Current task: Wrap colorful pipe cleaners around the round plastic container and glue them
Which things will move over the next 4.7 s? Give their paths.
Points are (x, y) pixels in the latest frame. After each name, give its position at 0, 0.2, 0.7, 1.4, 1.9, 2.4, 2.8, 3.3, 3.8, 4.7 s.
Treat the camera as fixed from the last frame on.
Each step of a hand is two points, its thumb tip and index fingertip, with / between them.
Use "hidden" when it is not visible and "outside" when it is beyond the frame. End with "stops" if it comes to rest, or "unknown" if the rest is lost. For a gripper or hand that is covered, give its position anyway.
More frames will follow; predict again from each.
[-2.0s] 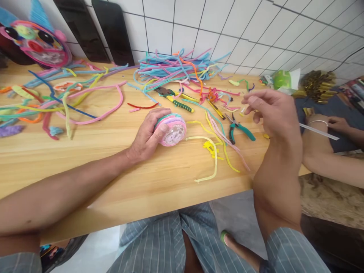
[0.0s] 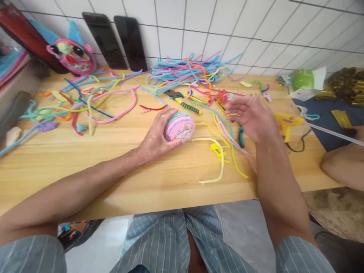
round container wrapped in pipe cleaners: (180, 127) (178, 127) (180, 131) (181, 138) (184, 136) (182, 135) stops
pale yellow pipe cleaner: (222, 158) (222, 158) (222, 158) (222, 158) (222, 158) (222, 158) (222, 158) (222, 158) (221, 153) (227, 147)
bright yellow pipe cleaner: (209, 128) (209, 128) (209, 128) (209, 128) (209, 128) (209, 128) (222, 115) (214, 92) (209, 95) (209, 95)
left hand: (187, 143)/(179, 110) (187, 148)/(177, 112) (184, 154)/(182, 113) (188, 155)/(184, 112) (189, 152)/(186, 113) (188, 151)/(185, 116) (188, 150)/(184, 115) (186, 150)/(182, 114) (186, 149)/(180, 114) (174, 131)/(174, 112)
right hand: (254, 93)/(233, 103) (211, 123)/(211, 109) (179, 143)/(183, 113) (180, 122)/(182, 118) (221, 95)/(225, 101) (227, 136)/(228, 138) (234, 115)/(239, 124) (227, 100)/(229, 110) (210, 136)/(214, 139) (213, 119)/(219, 124)

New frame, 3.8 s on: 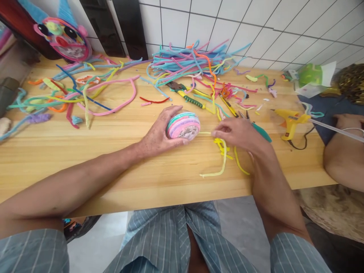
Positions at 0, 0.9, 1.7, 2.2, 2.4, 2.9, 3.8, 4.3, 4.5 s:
pale yellow pipe cleaner: (225, 150) (238, 147) hidden (194, 124) (201, 121) (205, 112) (228, 144) (242, 143) (243, 150)
left hand: (188, 145)/(183, 108) (176, 126)/(177, 105) (183, 116)/(181, 123) (172, 103)/(171, 107) (175, 110)/(171, 113) (174, 108)/(171, 114) (195, 152)/(186, 155) (183, 135)/(174, 141) (179, 138)/(166, 143)
right hand: (212, 132)/(216, 135) (218, 113)/(223, 119) (218, 125)/(213, 132) (235, 118)/(232, 127) (239, 114)/(236, 121) (247, 106)/(241, 108) (251, 109)/(242, 109) (265, 111)/(256, 111) (262, 117)/(261, 114)

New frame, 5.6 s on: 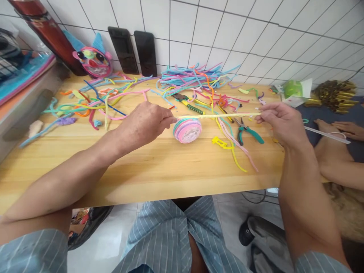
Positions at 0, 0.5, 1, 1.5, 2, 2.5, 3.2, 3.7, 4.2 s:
pale yellow pipe cleaner: (218, 115) (219, 135) (218, 135) (227, 137) (226, 134) (227, 133) (217, 104) (213, 111) (213, 111)
left hand: (173, 118)/(166, 128) (186, 154)/(178, 164) (198, 158)/(184, 166) (206, 168)/(199, 168) (212, 162)/(205, 170) (214, 162)/(201, 176) (193, 141)/(190, 120) stops
right hand: (259, 115)/(259, 110) (246, 119)/(251, 119) (257, 118)/(259, 112) (213, 153)/(208, 156) (213, 154)/(210, 156) (216, 156)/(210, 160) (210, 124)/(208, 124) (268, 134)/(273, 135) unknown

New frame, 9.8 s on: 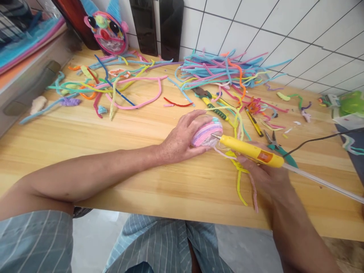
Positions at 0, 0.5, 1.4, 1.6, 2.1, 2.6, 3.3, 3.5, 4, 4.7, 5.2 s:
right hand: (235, 157)/(235, 149) (236, 157)/(236, 148) (236, 157)/(236, 149) (235, 157)/(235, 149) (236, 157)/(236, 150) (236, 156)/(236, 151) (237, 156)/(237, 154) stops

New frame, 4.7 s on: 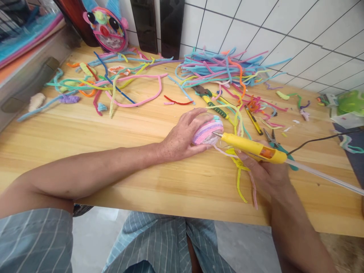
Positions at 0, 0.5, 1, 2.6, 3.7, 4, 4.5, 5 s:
yellow hot glue gun: (255, 149) (255, 148) (256, 148) (325, 145) (327, 149) stops
pale pink pipe cleaner: (231, 155) (231, 155) (231, 155) (231, 155) (231, 155) (231, 155) (247, 154) (252, 131)
right hand: (237, 153)/(238, 154) (237, 153)/(238, 154) (238, 152)/(239, 155) (306, 155)/(312, 158) (257, 146)/(254, 146) (262, 166)/(262, 171) (265, 172)/(269, 176) (280, 156)/(275, 150)

